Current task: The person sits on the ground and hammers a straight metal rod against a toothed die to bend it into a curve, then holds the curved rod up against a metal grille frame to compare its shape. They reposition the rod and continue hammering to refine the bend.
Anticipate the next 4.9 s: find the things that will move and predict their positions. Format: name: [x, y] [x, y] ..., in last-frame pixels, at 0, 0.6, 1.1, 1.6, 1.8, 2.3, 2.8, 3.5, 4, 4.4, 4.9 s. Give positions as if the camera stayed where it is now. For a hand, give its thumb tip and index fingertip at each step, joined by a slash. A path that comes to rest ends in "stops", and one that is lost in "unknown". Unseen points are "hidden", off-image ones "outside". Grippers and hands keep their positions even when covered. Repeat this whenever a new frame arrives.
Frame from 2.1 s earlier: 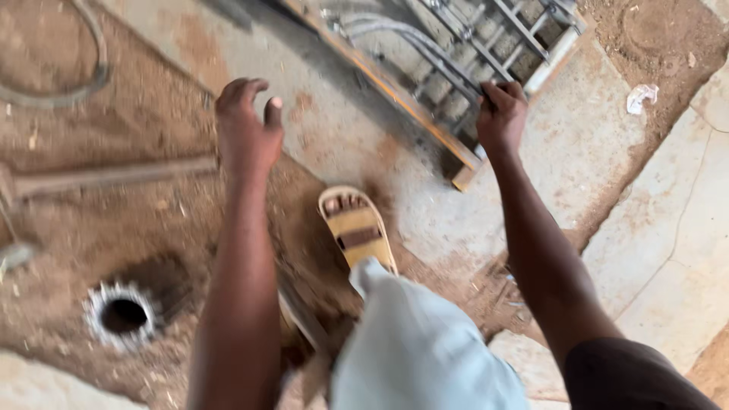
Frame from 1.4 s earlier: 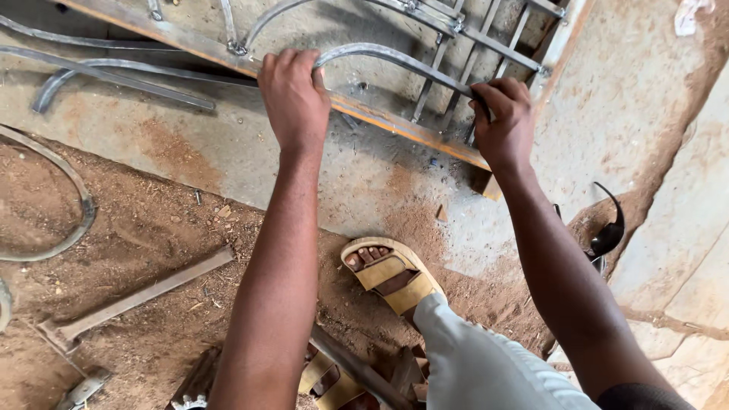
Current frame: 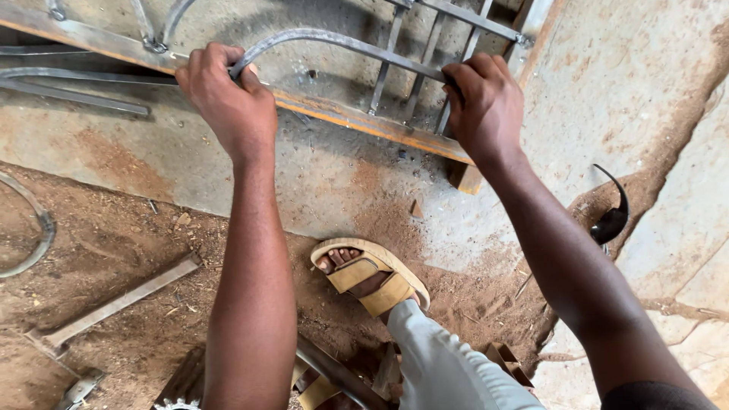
curved square metal rod: [344, 41] [343, 35] [344, 35] [356, 39] [360, 41] [360, 42] [360, 44] [357, 39] stops
left hand: [246, 76]/[240, 63] [246, 69]/[237, 53] [251, 76]/[236, 47] [246, 68]/[237, 56] [244, 66]/[235, 56] [241, 67]/[236, 57] [244, 67]/[227, 50] [242, 63]/[234, 54] [257, 75]/[226, 44] [239, 71]/[230, 51] [235, 70]/[232, 52]
right hand: [448, 83]/[448, 72] [448, 77]/[449, 68] [453, 80]/[458, 69] [483, 96]/[485, 80] [482, 91]/[482, 78] [480, 91]/[482, 80] [483, 114]/[504, 80] [486, 95]/[490, 82] stops

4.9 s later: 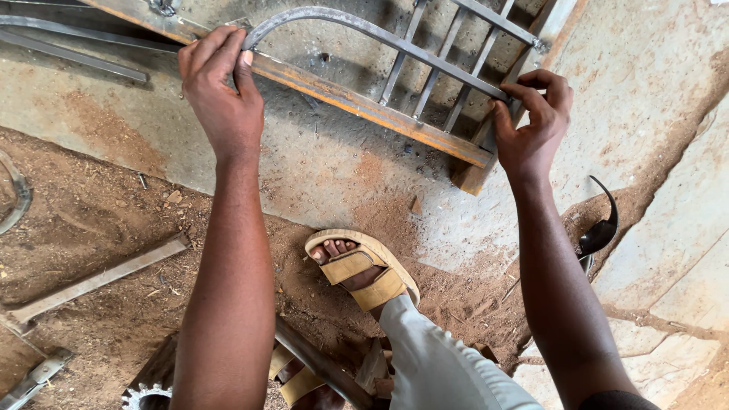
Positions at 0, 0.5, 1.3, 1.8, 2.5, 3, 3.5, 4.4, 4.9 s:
right hand: [494, 105]/[503, 90] [488, 121]/[512, 91] [504, 105]/[510, 93] stops

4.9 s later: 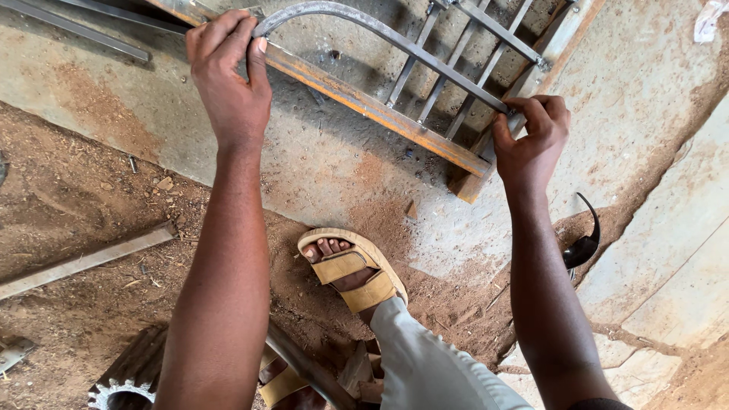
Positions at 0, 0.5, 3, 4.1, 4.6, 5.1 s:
left hand: [260, 36]/[257, 18] [263, 36]/[259, 17] outside/[206, 389] outside outside outside
right hand: [505, 119]/[508, 105] [505, 118]/[508, 106] [147, 219]/[134, 214] [47, 287]/[49, 279] [44, 293]/[51, 281] [42, 302]/[53, 287]

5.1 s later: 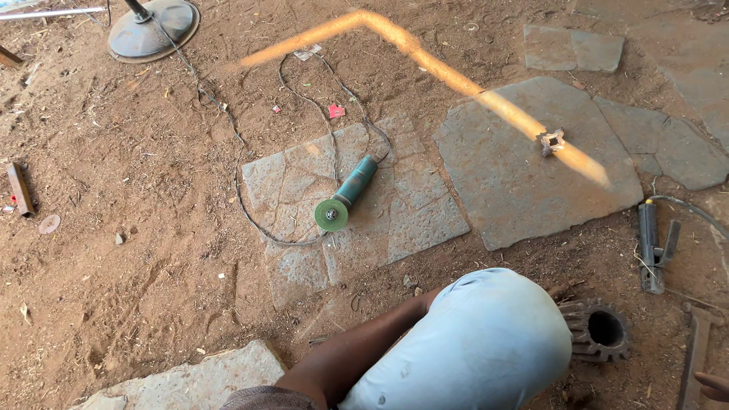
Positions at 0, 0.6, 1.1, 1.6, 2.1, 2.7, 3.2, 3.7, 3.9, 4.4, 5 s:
left hand: [476, 313]/[491, 295] [477, 311]/[492, 290] [476, 310]/[493, 288] [475, 309]/[492, 289] [472, 310]/[490, 290] [301, 127]/[312, 115] outside outside unknown
right hand: [672, 374]/[654, 360] [675, 373]/[654, 357] [680, 386]/[658, 356] [673, 393]/[665, 353] [675, 401]/[680, 356] [670, 392]/[674, 356] [658, 393]/[657, 352] [652, 398]/[646, 347] [649, 389]/[648, 344] [648, 391]/[646, 347] [660, 385]/[634, 345]

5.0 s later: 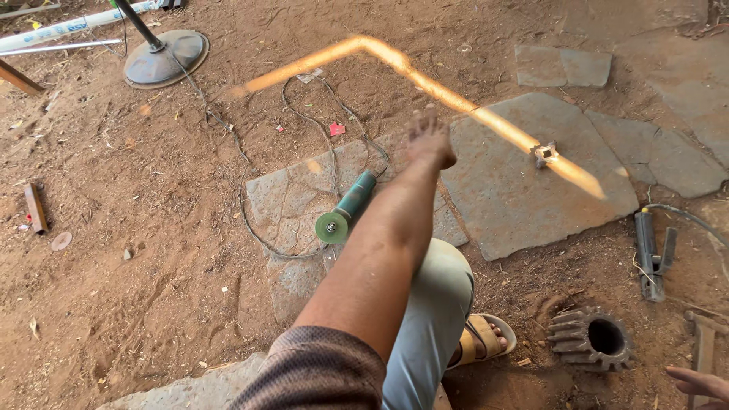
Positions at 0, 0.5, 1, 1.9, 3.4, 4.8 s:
left hand: [437, 144]/[443, 115] [472, 149]/[488, 130] [480, 162]/[495, 141] [478, 167]/[496, 145] [499, 172]/[517, 151] [502, 173]/[518, 153]
right hand: [663, 393]/[636, 354] [653, 400]/[646, 353] [657, 408]/[648, 356] [658, 399]/[653, 352] [654, 395]/[637, 365] [657, 404]/[659, 368]

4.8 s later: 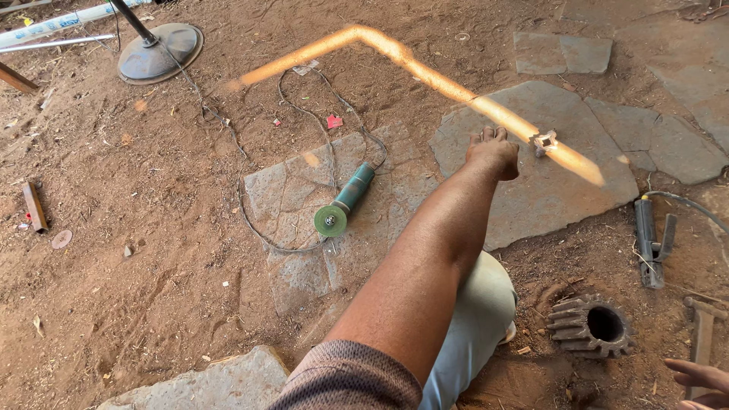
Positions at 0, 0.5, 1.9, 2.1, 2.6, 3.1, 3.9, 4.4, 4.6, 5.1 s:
straight square metal rod: hidden hidden hidden hidden [568, 285] [568, 285] [576, 285] [586, 315] [588, 335] [591, 333]
left hand: [500, 162]/[516, 142] [516, 165]/[516, 142] [382, 345]/[386, 334] [375, 359]/[379, 349] [381, 346]/[387, 339] [502, 308]/[497, 304] [535, 307]/[542, 320] [491, 303]/[481, 306] [497, 319]/[488, 319] [506, 327]/[488, 334]
right hand: [655, 388]/[658, 353] [659, 395]/[662, 357] outside/[667, 387] outside/[670, 387] outside outside outside outside outside outside

